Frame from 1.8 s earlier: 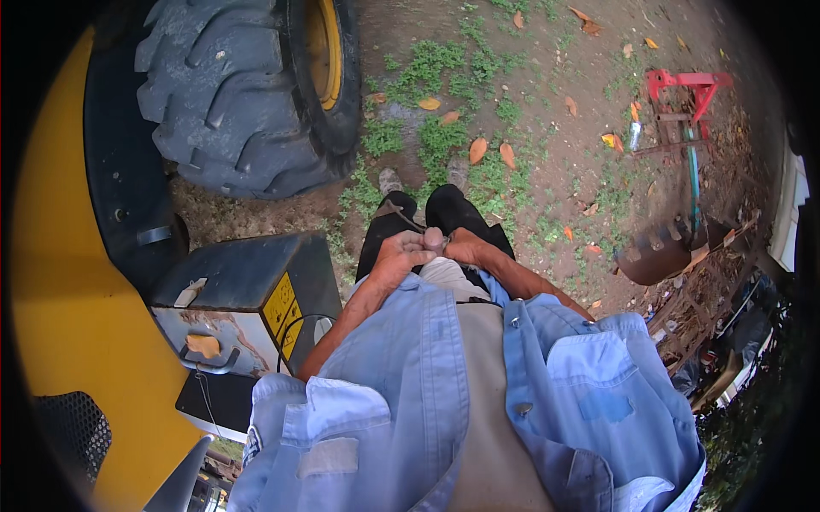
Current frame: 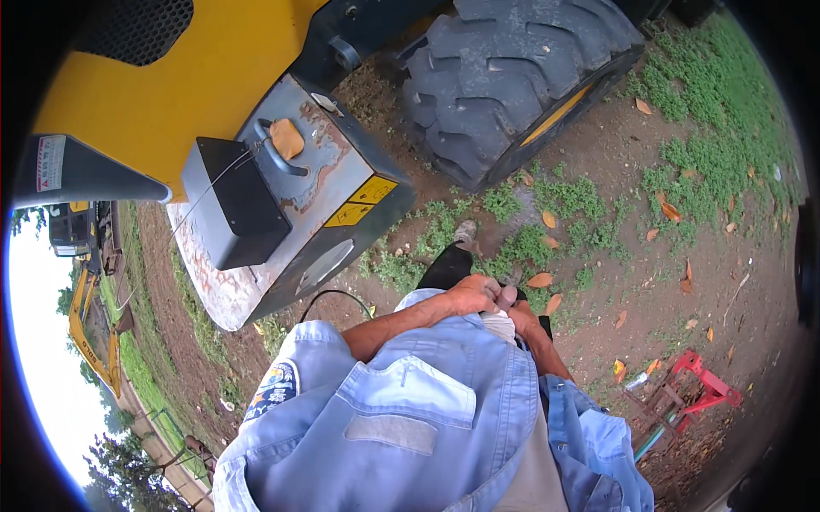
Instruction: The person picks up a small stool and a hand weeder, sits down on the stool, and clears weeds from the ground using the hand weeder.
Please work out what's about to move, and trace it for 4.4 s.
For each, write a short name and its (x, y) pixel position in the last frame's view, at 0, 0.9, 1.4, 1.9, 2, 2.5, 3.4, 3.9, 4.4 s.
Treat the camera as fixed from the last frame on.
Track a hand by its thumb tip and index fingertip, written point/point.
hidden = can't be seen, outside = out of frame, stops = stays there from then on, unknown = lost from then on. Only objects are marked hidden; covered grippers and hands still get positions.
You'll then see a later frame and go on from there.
hand weeder with cloth-wrapped handle: (505, 282) (478, 312) (458, 312) (470, 313) (475, 313) (484, 330) (481, 314) (416, 344) (353, 345)
left hand: (495, 312)/(496, 296) (480, 350)/(482, 338) (449, 358)/(456, 348) (475, 362)/(481, 344) (483, 362)/(487, 345) (487, 369)/(488, 355) (478, 369)/(479, 357) (439, 393)/(441, 378) (370, 415)/(371, 408)
right hand: (491, 306)/(500, 310) (480, 339)/(490, 339) (472, 338)/(483, 335) (495, 335)/(504, 330) (498, 336)/(508, 330) (500, 348)/(510, 343) (506, 350)/(509, 335) (455, 375)/(457, 357) (383, 361)/(386, 353)

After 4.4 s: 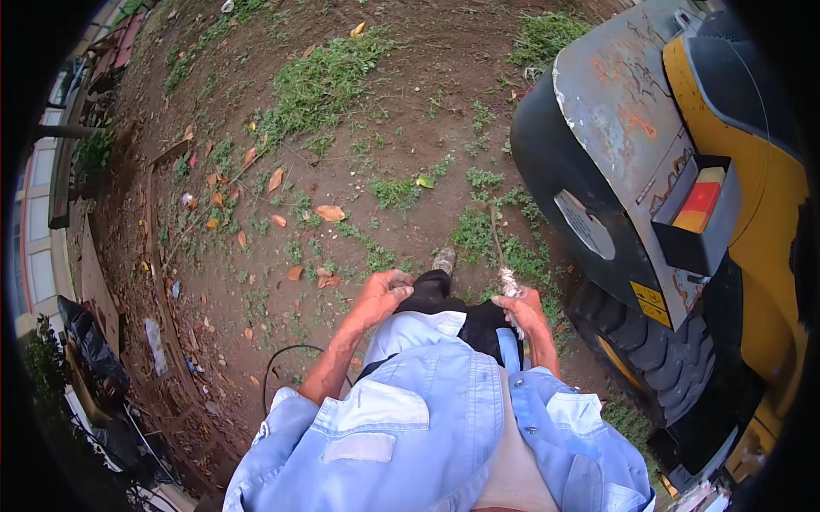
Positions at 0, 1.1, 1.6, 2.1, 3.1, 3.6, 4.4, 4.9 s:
hand weeder with cloth-wrapped handle: (500, 253) (457, 87) (483, 58) (490, 23) outside outside outside outside
left hand: (410, 293)/(413, 285) (324, 175)/(325, 179) (318, 70)/(319, 75) (343, 20)/(344, 25) outside outside outside outside
right hand: (495, 301)/(505, 303) (445, 103)/(454, 111) (467, 62)/(471, 71) (468, 82)/(474, 99) outside outside outside outside

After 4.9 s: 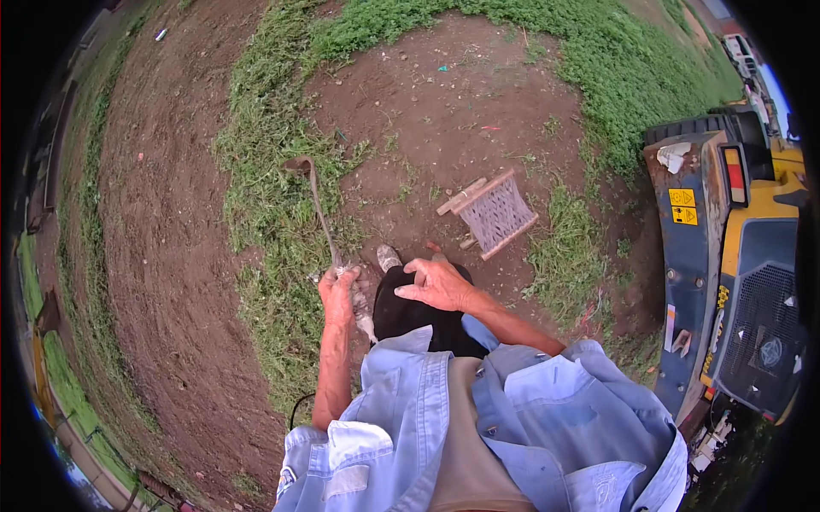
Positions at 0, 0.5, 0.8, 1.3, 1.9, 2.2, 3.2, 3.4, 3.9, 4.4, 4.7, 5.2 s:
hand weeder with cloth-wrapped handle: (331, 243) (307, 212) (300, 208) (300, 175) (292, 131) (290, 129) (334, 46) (337, 38) (352, 7) outside outside outside
small wooden folding stool with woven seat: (491, 215) (491, 215) (491, 215) (488, 220) (478, 233) (479, 220) (483, 127) (483, 125) (487, 124) (487, 131) (462, 139) (474, 132)
left hand: (355, 270)/(354, 271) (319, 235)/(315, 237) (310, 226)/(305, 231) (298, 193)/(288, 199) (291, 144)/(282, 149) (288, 140)/(282, 143) (337, 51)/(329, 55) (339, 43)/(333, 45) (355, 10)/(349, 12) outside outside outside
right hand: (406, 293)/(414, 270) (509, 258)/(506, 261) (503, 219)/(500, 222) (505, 181)/(514, 187) (494, 200)/(505, 206) (495, 189)/(507, 198) (489, 89)/(500, 97) (489, 90)/(501, 96) (494, 88)/(501, 99) (495, 96)/(499, 107) (500, 101)/(504, 110) (509, 100)/(513, 106)

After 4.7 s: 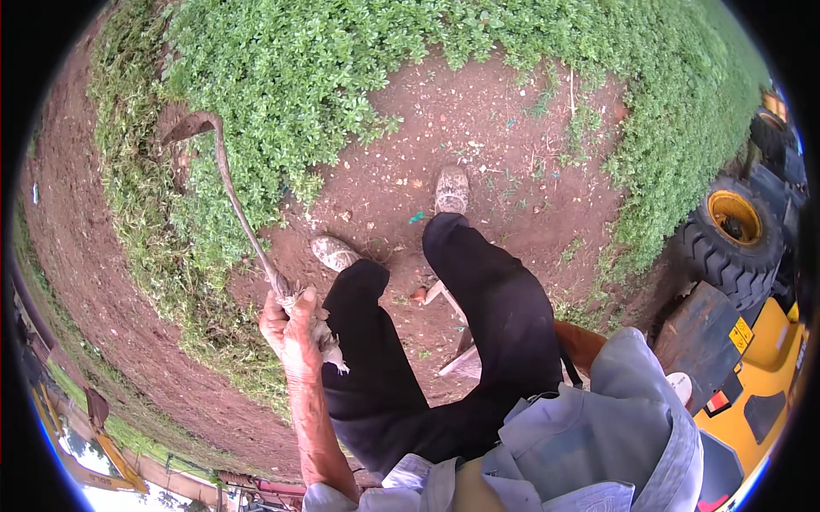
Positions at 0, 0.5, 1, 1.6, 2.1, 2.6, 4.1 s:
hand weeder with cloth-wrapped handle: (258, 250) (222, 281) (270, 352) (336, 397) (312, 403) (320, 264) (262, 258)
small wooden folding stool with woven seat: (452, 326) (467, 297) hidden hidden hidden hidden (387, 365)
left hand: (306, 291)/(300, 293) (279, 301)/(274, 301) (304, 354)/(313, 335) (383, 393)/(382, 368) (369, 408)/(363, 377) (366, 365)/(356, 364) (368, 361)/(360, 360)
right hand: (508, 309)/(510, 314) (522, 284)/(526, 288) (520, 247)/(520, 250) (499, 343)/(494, 304) (425, 387)/(380, 365) (348, 258)/(345, 243) (285, 256)/(291, 237)

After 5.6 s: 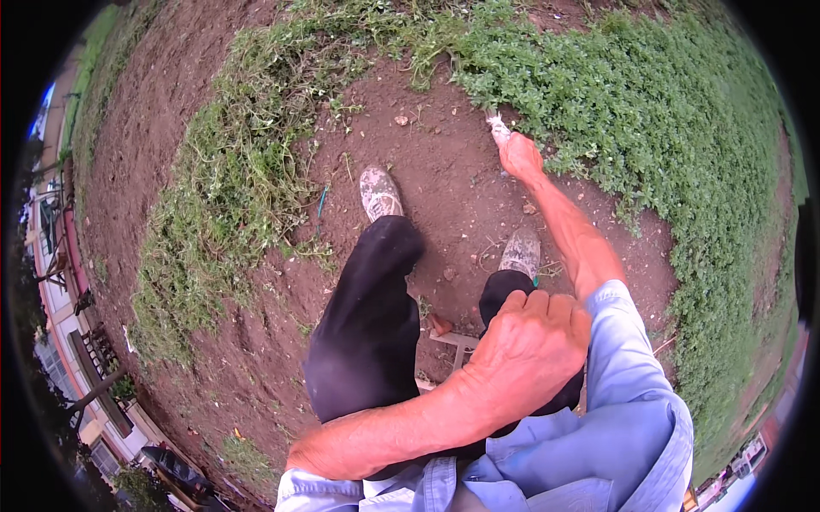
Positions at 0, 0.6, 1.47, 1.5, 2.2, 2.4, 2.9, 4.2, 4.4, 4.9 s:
hand weeder with cloth-wrapped handle: (493, 119) (531, 196) (519, 156) (520, 149) (535, 186) (511, 122) (539, 159) (508, 89) (522, 186) (505, 86)
left hand: (560, 341)/(563, 323) (555, 345)/(563, 319) (533, 323)/(540, 293) (536, 331)/(544, 300) (541, 344)/(549, 315) (542, 335)/(549, 305) (553, 315)/(545, 286) (542, 318)/(525, 297) (546, 316)/(527, 306) (543, 330)/(529, 303)
right hand: (504, 142)/(514, 145) (536, 233)/(548, 241) (530, 192)/(539, 197) (530, 187)/(539, 193) (539, 225)/(550, 234) (521, 156)/(535, 165) (550, 196)/(561, 207) (517, 131)/(529, 145) (524, 218)/(535, 231) (512, 118)/(524, 133)

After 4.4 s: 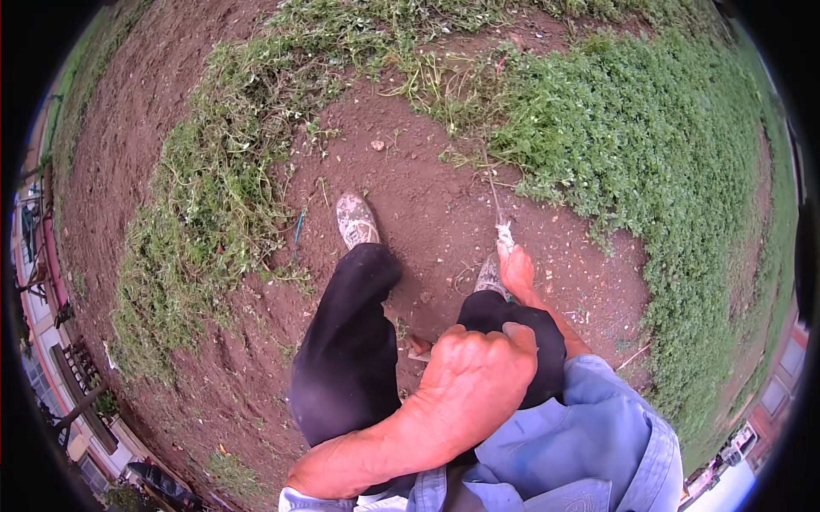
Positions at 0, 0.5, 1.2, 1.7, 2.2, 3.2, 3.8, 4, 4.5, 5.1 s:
hand weeder with cloth-wrapped handle: (498, 209) (484, 110) (510, 171) (525, 227) (508, 180) (457, 106) (481, 158) (421, 103) (492, 137) (516, 138)
left hand: (519, 354)/(502, 346) (516, 365)/(503, 341) (518, 367)/(492, 367) (529, 374)/(501, 377) (531, 363)/(506, 365) (509, 364)/(490, 367) (517, 374)/(492, 377) (516, 368)/(491, 370) (514, 373)/(493, 376) (506, 371)/(491, 375)
right hand: (501, 240)/(511, 251) (491, 143)/(502, 156) (513, 201)/(523, 209) (522, 261)/(530, 271) (511, 230)/(521, 238) (464, 151)/(482, 163) (486, 193)/(499, 202) (440, 147)/(459, 153) (496, 176)/(507, 181) (508, 173)/(519, 182)

